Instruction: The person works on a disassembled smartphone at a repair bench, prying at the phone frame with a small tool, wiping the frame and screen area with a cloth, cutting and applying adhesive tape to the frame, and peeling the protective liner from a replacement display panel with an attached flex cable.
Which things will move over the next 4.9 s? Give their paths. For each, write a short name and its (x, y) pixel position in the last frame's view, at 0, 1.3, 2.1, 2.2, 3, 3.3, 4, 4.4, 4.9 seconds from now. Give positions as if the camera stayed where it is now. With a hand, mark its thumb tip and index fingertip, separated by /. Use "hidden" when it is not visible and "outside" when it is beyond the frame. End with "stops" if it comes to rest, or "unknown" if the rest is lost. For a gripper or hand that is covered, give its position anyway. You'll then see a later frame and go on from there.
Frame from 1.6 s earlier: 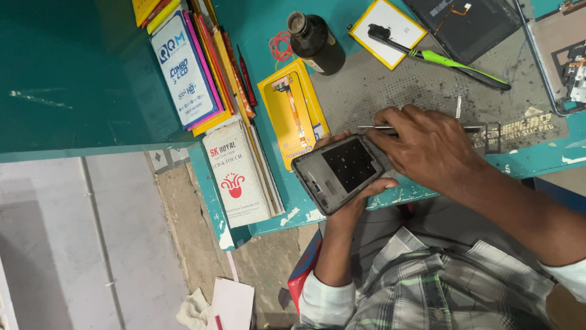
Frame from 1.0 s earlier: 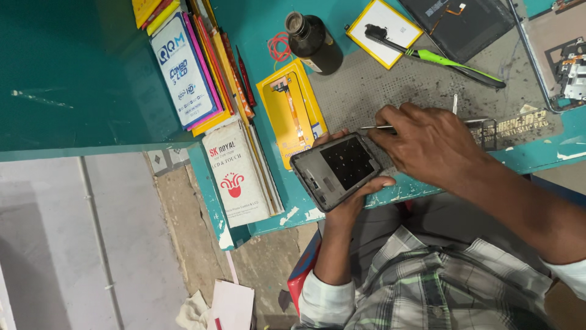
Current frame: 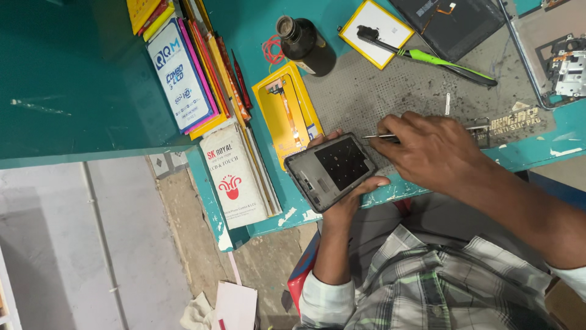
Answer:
grey phone frame with black pad: (331, 171) (340, 166) (295, 135) (304, 137) (317, 146) (318, 147) (295, 147) (284, 162) (350, 182)
metal tweezers: (425, 133) (450, 108) (422, 106) (422, 106) (422, 106) (422, 106) (422, 106) (422, 106) (442, 99)
green and black toothbrush: (426, 58) (426, 58) (487, 117) (482, 101) (494, 107) (494, 109) (503, 96) (471, 57) (445, 79)
left hand: (381, 189)/(326, 139) (400, 175)/(358, 129) (272, 187)/(330, 95) (280, 193)/(345, 97) (307, 215)/(364, 94) (313, 211)/(359, 96) (277, 202)/(331, 103) (293, 215)/(286, 115) (418, 189)/(364, 137)
right hand: (392, 153)/(377, 137) (416, 129)/(400, 112) (438, 146)/(465, 137) (426, 141)/(467, 123) (418, 157)/(463, 135) (419, 159)/(464, 133) (427, 125)/(471, 104) (426, 58)/(439, 49) (437, 122)/(405, 106)

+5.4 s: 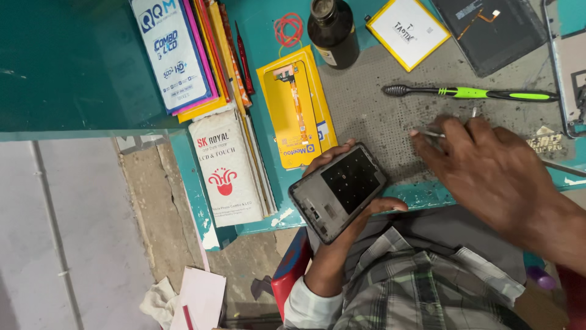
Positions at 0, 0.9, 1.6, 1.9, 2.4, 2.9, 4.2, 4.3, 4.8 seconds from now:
metal tweezers: (485, 148) (445, 153) (446, 151) (443, 152) (443, 151) (436, 144) (450, 158) stops
left hand: (403, 217)/(362, 155) (411, 212)/(348, 148) (407, 206)/(366, 153) (412, 204)/(362, 147) (407, 204)/(355, 148) (409, 202)/(367, 147) (396, 199)/(350, 150) (398, 198)/(353, 148) (397, 195)/(347, 148)
right hand: (462, 162)/(423, 132) (413, 179)/(389, 155) (408, 175)/(384, 153) (409, 176)/(384, 151) (409, 174)/(385, 150) (396, 166)/(380, 141) (409, 181)/(391, 158) (409, 182)/(391, 159) (403, 184)/(389, 159)

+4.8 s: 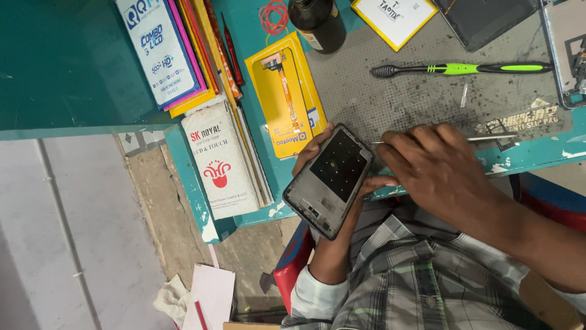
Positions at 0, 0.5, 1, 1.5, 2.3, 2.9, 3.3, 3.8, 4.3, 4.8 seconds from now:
grey phone frame with black pad: (329, 180) (329, 179) (290, 189) (298, 205) (317, 193) (321, 193) (346, 175) (335, 176) (342, 184) (351, 189)
metal tweezers: (444, 140) (439, 138) (417, 133) (417, 133) (417, 133) (417, 133) (417, 133) (446, 135) (452, 152) (451, 151)
dark brown bottle: (318, 23) (318, 23) (318, 23) (392, 38) (486, 20) (405, 14) (339, 33) stops
left hand: (395, 180)/(344, 135) (394, 186)/(344, 136) (371, 205)/(301, 127) (384, 247)/(326, 124) (426, 237)/(339, 118) (418, 217)/(330, 114) (410, 188)/(332, 137) (401, 189)/(324, 136) (404, 192)/(341, 141) (410, 189)/(341, 159)
right hand: (402, 168)/(387, 144) (394, 165)/(378, 140) (356, 72)/(378, 34) (389, 48)/(403, 2) (457, 65)/(444, 60) (396, 55)/outside (363, 60)/outside (419, 151)/(394, 135) (415, 184)/(394, 156) (401, 187)/(391, 155)

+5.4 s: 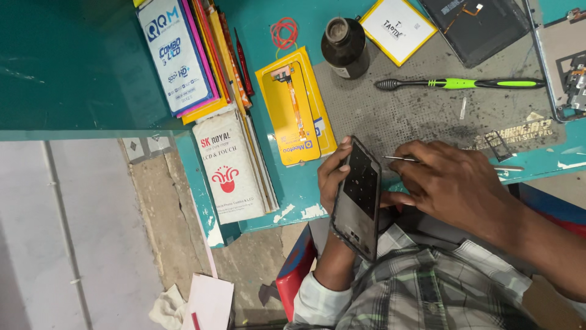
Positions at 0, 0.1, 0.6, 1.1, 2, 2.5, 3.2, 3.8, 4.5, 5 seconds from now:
left hand: (399, 189)/(350, 167) (398, 188)/(350, 169) (401, 187)/(353, 165) (390, 182)/(353, 165) (378, 170)/(347, 160) (385, 175)/(348, 163) (392, 178)/(357, 167) (398, 183)/(356, 174) (401, 182)/(357, 173) (394, 180)/(347, 164)
right hand: (391, 202)/(400, 170) (393, 202)/(400, 168) (394, 202)/(397, 167) (395, 201)/(397, 165) (382, 196)/(389, 160) (385, 197)/(386, 156) (411, 188)/(399, 168) (401, 177)/(398, 165) (398, 188)/(398, 166) (391, 186)/(392, 161)

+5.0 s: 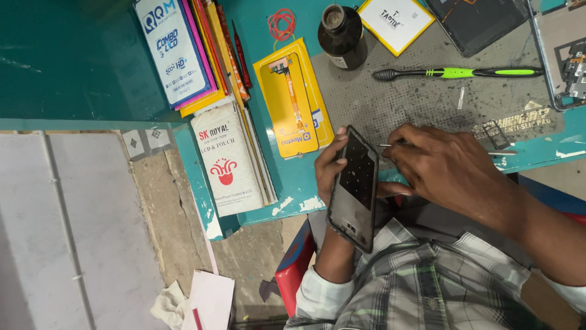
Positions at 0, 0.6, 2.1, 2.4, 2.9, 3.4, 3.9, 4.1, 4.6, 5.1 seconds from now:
grey phone frame with black pad: (353, 188) (337, 180) (355, 187) (327, 191) (313, 213) (324, 201) (323, 200) (318, 188) (390, 146) (402, 159)
metal tweezers: (447, 149) (440, 146) (448, 149) (463, 122) (451, 113) stops
green and black toothbrush: (457, 72) (457, 72) (457, 72) (457, 72) (454, 63) (474, 147) (469, 142) (473, 160) (470, 108) (469, 117)
left hand: (393, 173)/(346, 158) (370, 161)/(330, 147) (400, 184)/(346, 165) (387, 211)/(311, 169) (364, 283)/(347, 175) (407, 244)/(366, 138) (424, 215)/(355, 126) (397, 215)/(332, 119) (338, 124)/(360, 92) (391, 117)/(392, 104)
right hand: (390, 179)/(390, 155) (390, 163)/(386, 149) (390, 175)/(391, 155) (409, 140)/(407, 132) (434, 65)/(432, 50) (430, 128)/(427, 117) (435, 138)/(431, 133) (440, 152)/(420, 149) (427, 106)/(431, 95) (426, 120)/(442, 126)

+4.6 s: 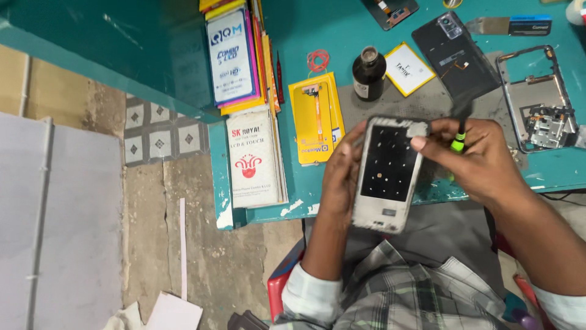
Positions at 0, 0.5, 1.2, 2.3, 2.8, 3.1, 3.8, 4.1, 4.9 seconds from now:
grey phone frame with black pad: (388, 174) (398, 185) (397, 175) (393, 182) (395, 185) (400, 192) (402, 204) (401, 197) (401, 195)
green and black toothbrush: (457, 147) (458, 150) (479, 138) (479, 112) (501, 96) (478, 96) (529, 80) (504, 121) (544, 79)
left hand: (349, 146)/(368, 126) (393, 146)/(394, 138) (395, 142)/(384, 132) (398, 150)/(387, 139) (398, 155)/(388, 144) (409, 168)/(399, 152) (412, 177)/(402, 162) (411, 173)/(401, 157) (406, 165)/(394, 155)
right hand: (421, 145)/(425, 138) (421, 155)/(433, 162) (436, 124)/(446, 128) (398, 142)/(447, 123) (444, 130)/(483, 112) (426, 163)/(458, 129) (451, 126)/(485, 91) (439, 169)/(483, 146) (454, 119)/(520, 48)

